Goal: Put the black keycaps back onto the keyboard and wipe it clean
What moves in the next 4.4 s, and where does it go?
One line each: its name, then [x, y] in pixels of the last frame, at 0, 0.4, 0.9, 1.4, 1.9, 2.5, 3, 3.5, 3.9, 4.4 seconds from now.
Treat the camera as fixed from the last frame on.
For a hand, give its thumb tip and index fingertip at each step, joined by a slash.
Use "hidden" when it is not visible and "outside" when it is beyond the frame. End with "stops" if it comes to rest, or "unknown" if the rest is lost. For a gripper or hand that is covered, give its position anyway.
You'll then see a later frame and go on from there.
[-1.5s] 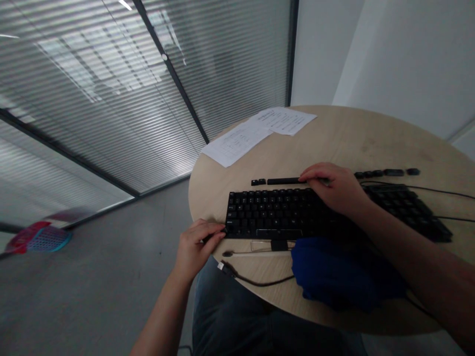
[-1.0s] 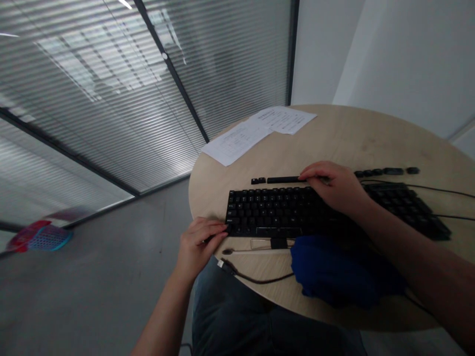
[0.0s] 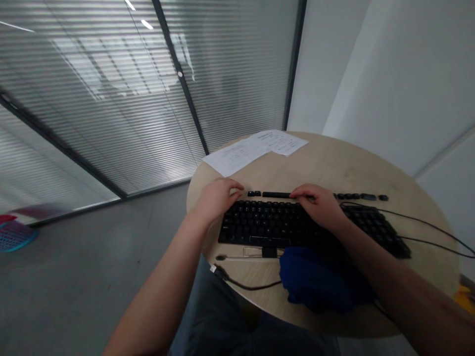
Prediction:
black keycap: [251, 193] [250, 192] [227, 226] [232, 237] [233, 239] [233, 239] [231, 235] [230, 238] [230, 238] hidden
black keycap: [258, 194] [258, 194] [258, 194] [258, 194] [258, 194] [258, 194] [258, 194] [258, 194] [256, 190] [242, 237]
left hand: [240, 194]/[242, 190] [250, 196]/[252, 194] [227, 229]/[230, 220] [232, 242]/[235, 237] [232, 242]/[236, 238] [232, 242]/[236, 240] [228, 230]/[232, 229] [254, 189]/[256, 189] [251, 193]/[254, 192] [239, 241]/[242, 239]

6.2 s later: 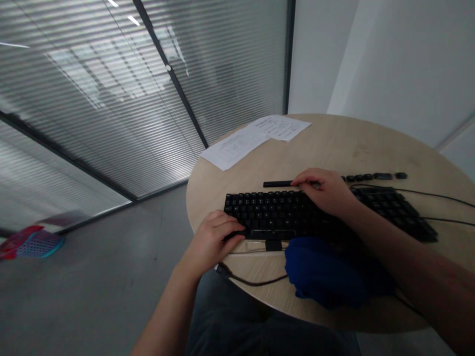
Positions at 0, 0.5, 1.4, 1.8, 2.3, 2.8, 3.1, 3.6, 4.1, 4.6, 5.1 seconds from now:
long black spacebar keycap: [282, 184] [282, 184] [279, 183] [279, 181] [275, 175] [268, 227] [263, 230] [263, 230] [265, 231] stops
left hand: [243, 237]/[246, 232] [243, 240]/[245, 235] [245, 228]/[247, 208] [246, 228]/[249, 207] [238, 218]/[243, 204] [237, 222]/[241, 217] [244, 232]/[248, 229] [248, 234]/[253, 230] [249, 234]/[252, 234] [247, 235]/[252, 233] [238, 220]/[244, 208]
right hand: [302, 184]/[291, 188] [301, 185]/[291, 188] [289, 180]/[285, 180] [287, 180]/[283, 180] [286, 178]/[280, 177] [292, 232]/[282, 230] [286, 234]/[277, 235] [283, 233]/[276, 237] [284, 235]/[279, 237] [297, 226]/[302, 236] [320, 188]/[316, 195]

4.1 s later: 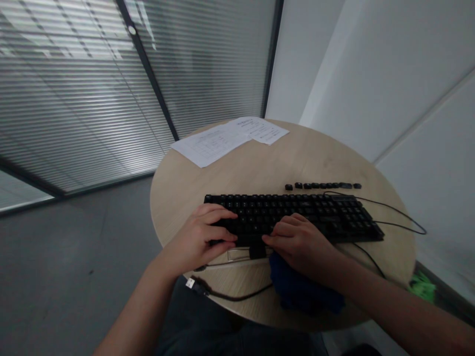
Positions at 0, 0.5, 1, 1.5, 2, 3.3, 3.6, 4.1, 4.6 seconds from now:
black keycap: [289, 187] [289, 187] [289, 187] [289, 187] [289, 187] [293, 182] [290, 232] [287, 236] [288, 235]
left hand: [232, 243]/[236, 243] [230, 244]/[236, 242] [222, 228]/[229, 213] [230, 241]/[240, 240] [230, 241]/[241, 239] [210, 213]/[213, 214] [214, 214]/[207, 224] stops
right hand: [269, 243]/[263, 245] [285, 233]/[288, 243] [306, 195]/[299, 201] [294, 181]/[290, 178] [291, 184]/[288, 181] [294, 182]/[291, 183] [294, 231]/[287, 232] [292, 239]/[286, 241] [290, 238]/[287, 239]

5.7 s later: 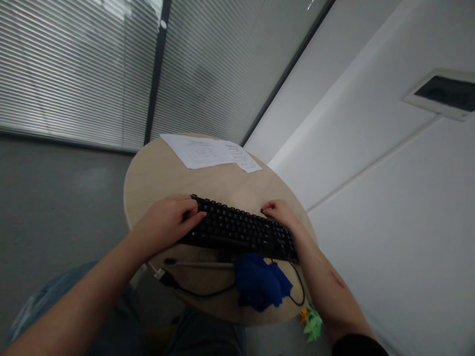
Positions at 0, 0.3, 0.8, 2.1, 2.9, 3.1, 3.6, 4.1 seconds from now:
black keycap: [263, 210] [269, 211] [266, 245] [263, 248] [261, 244] hidden hidden hidden
right hand: [265, 211]/[263, 211] [271, 213]/[268, 213] [265, 250]/[261, 251] [262, 251]/[256, 253] [268, 247]/[255, 246] [278, 215]/[272, 215] [271, 212]/[265, 211] [276, 221]/[273, 219]

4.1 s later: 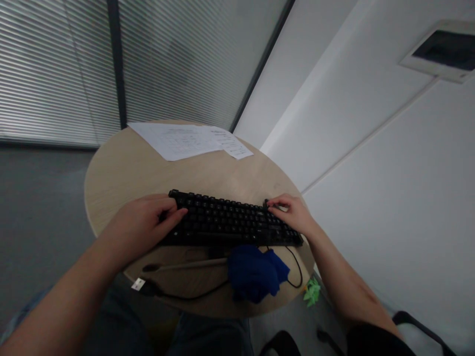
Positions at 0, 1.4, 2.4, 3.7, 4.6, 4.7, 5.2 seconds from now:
black keycap: [266, 204] [263, 239] [263, 240] hidden hidden hidden hidden
black keycap: [268, 202] [268, 202] [268, 202] [270, 198] [270, 238] stops
right hand: [269, 209]/[265, 207] [264, 239]/[262, 246] [273, 244]/[260, 240] [271, 201]/[268, 195] [271, 241]/[268, 240] stops

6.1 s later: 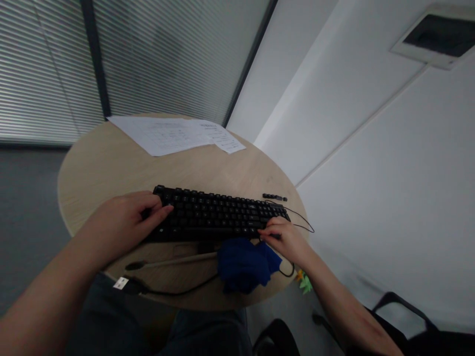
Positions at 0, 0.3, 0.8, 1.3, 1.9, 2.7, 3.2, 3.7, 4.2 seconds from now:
black keycap: [266, 196] [266, 196] [266, 196] [261, 194] [269, 229] [269, 230] [268, 230] [267, 231] hidden
right hand: [261, 235]/[257, 236] [268, 233]/[261, 224] [269, 196]/[266, 192] [263, 195]/[260, 193] [269, 232]/[267, 229] [269, 234]/[266, 231] [268, 234]/[266, 235] [269, 237]/[265, 235] [273, 198]/[268, 193]

